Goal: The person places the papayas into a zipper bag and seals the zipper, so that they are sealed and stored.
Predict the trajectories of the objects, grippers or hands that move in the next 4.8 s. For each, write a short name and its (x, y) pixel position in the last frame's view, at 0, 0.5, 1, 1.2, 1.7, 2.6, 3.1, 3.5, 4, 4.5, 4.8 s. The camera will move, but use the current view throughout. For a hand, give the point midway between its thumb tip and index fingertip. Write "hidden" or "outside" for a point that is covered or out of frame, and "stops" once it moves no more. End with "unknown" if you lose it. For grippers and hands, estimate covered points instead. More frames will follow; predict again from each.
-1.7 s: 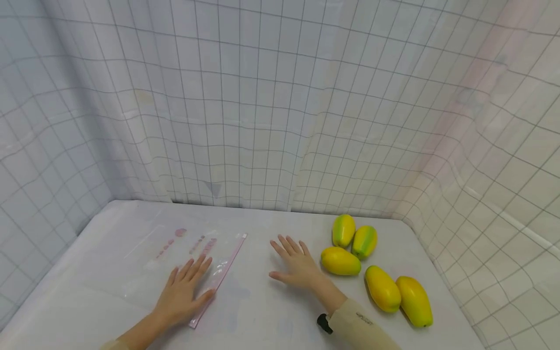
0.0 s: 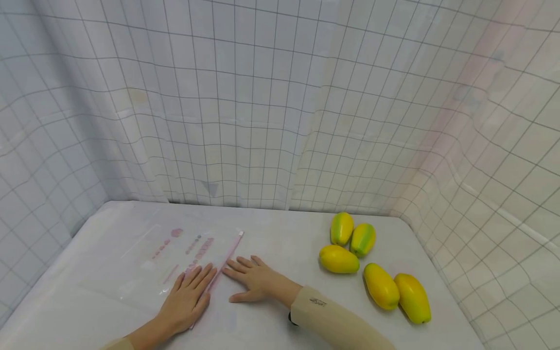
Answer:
left hand: (204, 280) (205, 282) (201, 289) (200, 293) (200, 292) (190, 283) stops

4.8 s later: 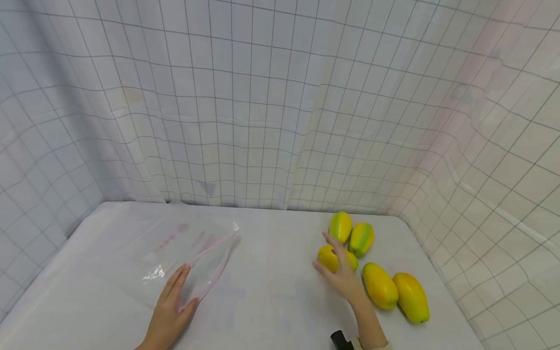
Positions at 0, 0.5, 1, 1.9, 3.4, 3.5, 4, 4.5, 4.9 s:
yellow papaya: (411, 297) (411, 297) (411, 297) (411, 296) (406, 276) (402, 272) (370, 255) (320, 249) (285, 252)
right hand: (310, 247) (376, 258) (408, 278) (407, 292) (404, 276) (400, 273) (367, 256) (317, 251) (283, 255)

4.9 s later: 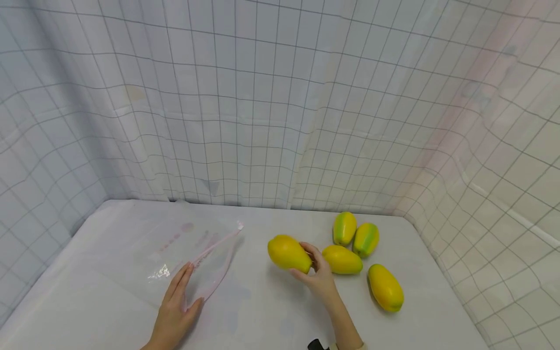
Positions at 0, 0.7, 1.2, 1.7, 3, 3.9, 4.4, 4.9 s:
yellow papaya: (289, 254) (238, 269) (219, 279) (211, 280) (195, 276) (186, 270) stops
right hand: (286, 256) (236, 268) (214, 274) (206, 274) (205, 273) (197, 269) (243, 253) (311, 244)

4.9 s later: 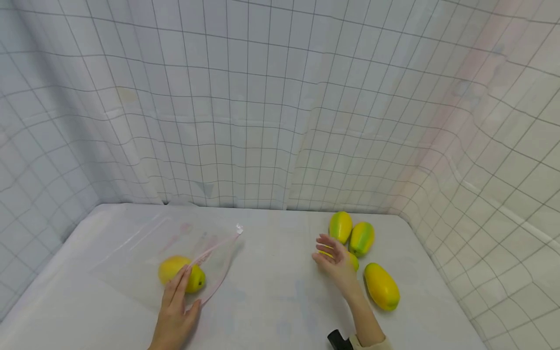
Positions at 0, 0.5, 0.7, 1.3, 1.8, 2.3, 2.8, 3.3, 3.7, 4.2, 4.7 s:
yellow papaya: (382, 287) (382, 287) (382, 287) (382, 287) (382, 284) (382, 282) (389, 276) (370, 260) (331, 256) (284, 262) (241, 274)
right hand: (307, 245) (358, 254) (374, 263) (382, 284) (380, 287) (381, 284) (388, 277) (368, 263) (331, 259) (284, 264) (241, 273)

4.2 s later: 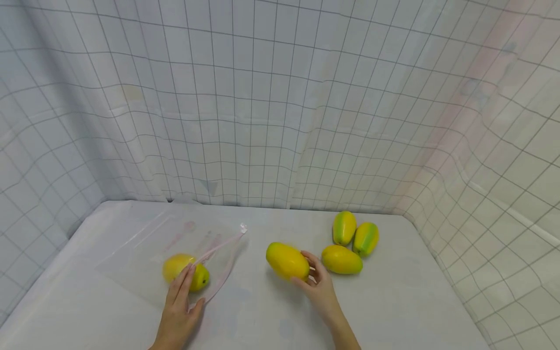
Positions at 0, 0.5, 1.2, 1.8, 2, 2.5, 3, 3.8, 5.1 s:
yellow papaya: (288, 262) (244, 273) (221, 279) (208, 278) (204, 277) (195, 276) (188, 274) stops
right hand: (287, 263) (245, 272) (222, 275) (208, 273) (206, 274) (205, 274) (198, 271) (208, 267) (340, 249)

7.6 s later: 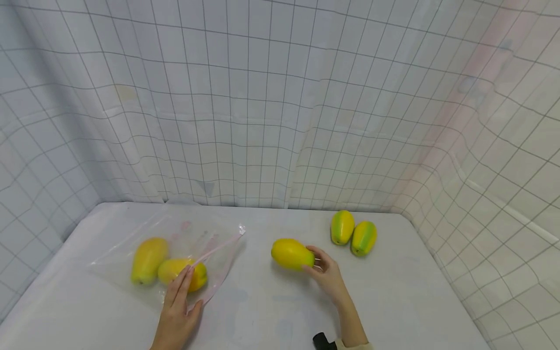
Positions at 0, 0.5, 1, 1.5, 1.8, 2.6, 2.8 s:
yellow papaya: (292, 255) (261, 259) (236, 261) (225, 259) (220, 257) (211, 251) (208, 250)
right hand: (295, 256) (265, 259) (241, 261) (226, 259) (221, 256) (215, 256) (213, 256)

